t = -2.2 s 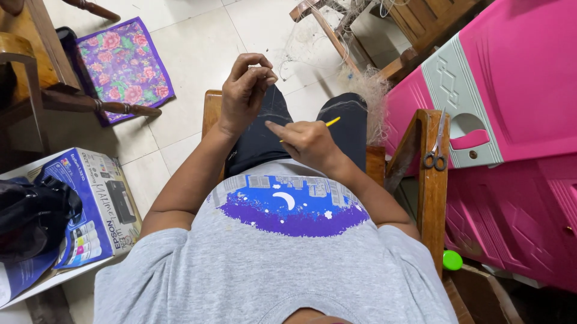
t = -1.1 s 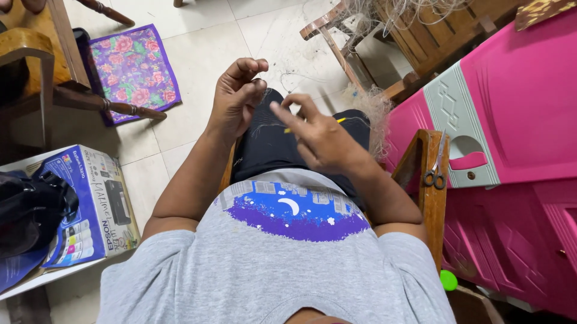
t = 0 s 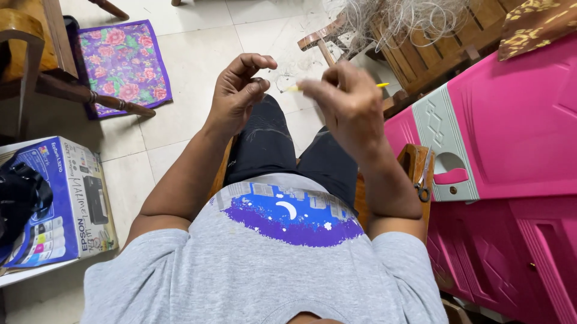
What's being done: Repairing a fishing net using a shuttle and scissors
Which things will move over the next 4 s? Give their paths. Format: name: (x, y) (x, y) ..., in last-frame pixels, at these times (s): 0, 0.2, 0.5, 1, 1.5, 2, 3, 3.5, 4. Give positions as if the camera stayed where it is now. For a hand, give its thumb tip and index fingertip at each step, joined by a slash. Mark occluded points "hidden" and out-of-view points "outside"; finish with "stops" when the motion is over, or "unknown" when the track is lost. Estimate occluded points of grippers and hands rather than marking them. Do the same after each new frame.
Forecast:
yellow netting shuttle: (338, 87) (329, 66) (324, 63) (298, 87) (285, 163) (303, 118) (341, 102) (331, 96) (288, 157)
translucent nylon fishing net: (353, 59) (353, 48) (355, 54) (363, 104) (365, 112) (367, 114) (372, 117) stops
left hand: (268, 83)/(265, 67) (271, 85)/(273, 71) (271, 90)/(278, 76) (275, 101)/(285, 89) (287, 86)/(300, 87) (278, 79)/(290, 78) (285, 75)/(294, 78) (286, 82)/(293, 84) (292, 85)/(297, 87)
right hand: (304, 89)/(300, 87) (293, 63)/(298, 67) (288, 70)/(294, 71) (266, 94)/(270, 87) (290, 184)/(280, 180) (290, 121)/(287, 109) (321, 97)/(314, 78) (312, 90)/(314, 84) (280, 175)/(278, 176)

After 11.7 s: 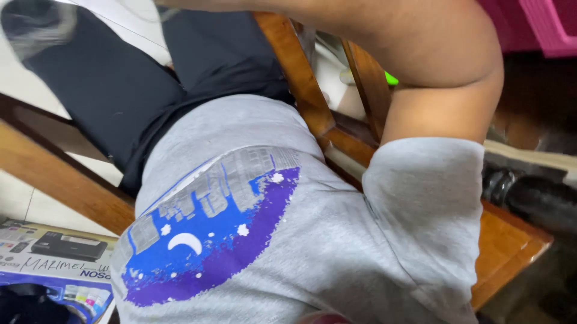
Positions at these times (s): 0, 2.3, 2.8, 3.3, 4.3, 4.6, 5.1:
yellow netting shuttle: hidden hidden hidden outside (306, 87) (218, 103) (191, 120)

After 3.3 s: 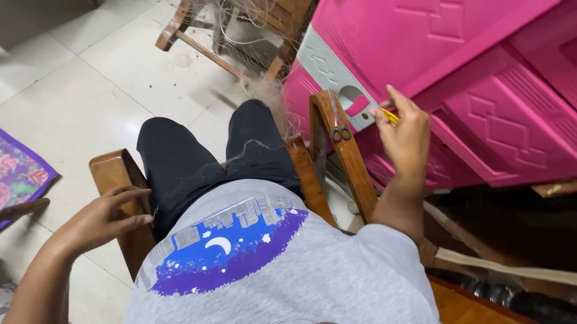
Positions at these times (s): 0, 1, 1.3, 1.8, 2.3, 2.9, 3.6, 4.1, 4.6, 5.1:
yellow netting shuttle: (390, 116) (317, 163) (268, 170) (250, 177) (285, 94) (305, 104) (311, 113) (311, 111) (329, 105) (343, 99)
translucent nylon fishing net: (270, 90) (277, 98) (278, 107) (269, 101) (269, 105) (264, 102) (269, 102) (264, 103) (273, 94) (265, 92)
left hand: (151, 220)/(152, 191) (266, 48)/(285, 45) (262, 67)/(288, 62) (240, 68)/(252, 61) (245, 88)/(247, 87) (247, 77)/(248, 77) (250, 72)/(255, 73) (268, 72)/(270, 71) (291, 95)/(289, 91) (297, 84)/(298, 81)
right hand: (368, 108)/(390, 84) (285, 154)/(280, 150) (244, 164)/(236, 159) (230, 171)/(221, 168) (275, 87)/(252, 66) (309, 93)/(287, 75) (308, 99)/(291, 85) (308, 99)/(292, 84) (324, 97)/(309, 85) (336, 91)/(325, 81)

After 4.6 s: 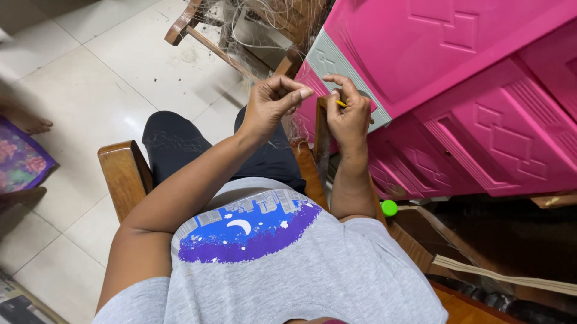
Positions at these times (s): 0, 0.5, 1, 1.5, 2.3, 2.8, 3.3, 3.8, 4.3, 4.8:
yellow netting shuttle: (343, 103) (356, 99) (354, 99) (352, 101) (363, 113) (369, 106) (363, 92) (353, 75) (342, 79) (306, 84)
translucent nylon fishing net: (288, 90) (281, 88) (278, 85) (270, 84) (254, 80) (253, 81) (248, 78) (250, 80) (242, 71) (236, 74)
left hand: (307, 92)/(304, 88) (314, 81)/(314, 79) (311, 85)/(311, 80) (303, 81)/(303, 77) (287, 33)/(311, 32) (292, 40)/(297, 41) (274, 50)/(293, 56) (272, 64)/(304, 61) (264, 76)/(300, 77) (265, 91)/(296, 78)
right hand: (338, 96)/(324, 83) (349, 90)/(340, 80) (348, 90)/(340, 81) (344, 90)/(337, 72) (353, 100)/(346, 87) (362, 95)/(354, 82) (357, 87)/(348, 72) (347, 70)/(339, 49) (331, 63)/(333, 40) (289, 75)/(295, 74)

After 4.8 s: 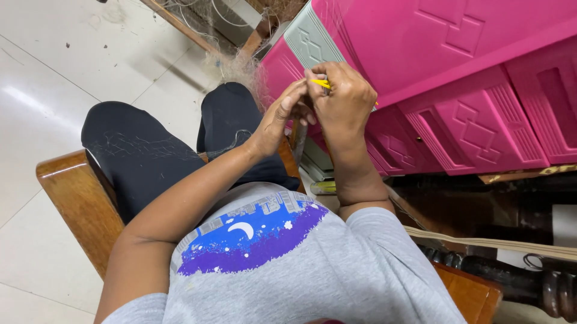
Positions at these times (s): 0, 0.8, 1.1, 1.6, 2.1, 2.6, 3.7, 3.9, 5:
yellow netting shuttle: (328, 86) (327, 103) (332, 101) (326, 101) (324, 104) (333, 107) (343, 107) (350, 109) (332, 110)
translucent nylon fishing net: (243, 70) (229, 73) (230, 74) stops
left hand: (288, 96)/(315, 77) (265, 75)/(303, 65) (269, 79)/(310, 83) (299, 101)/(318, 82) (295, 98)/(322, 83) (297, 84)/(303, 80) (305, 96)/(309, 87) (307, 104)/(309, 97) (321, 127)/(324, 115)
right hand: (306, 74)/(316, 74) (306, 90)/(311, 93) (308, 88)/(312, 88) (303, 87)/(311, 74) (303, 96)/(305, 94) (314, 96)/(315, 99) (320, 100)/(319, 100) (322, 101)/(321, 98) (315, 101)/(322, 94)

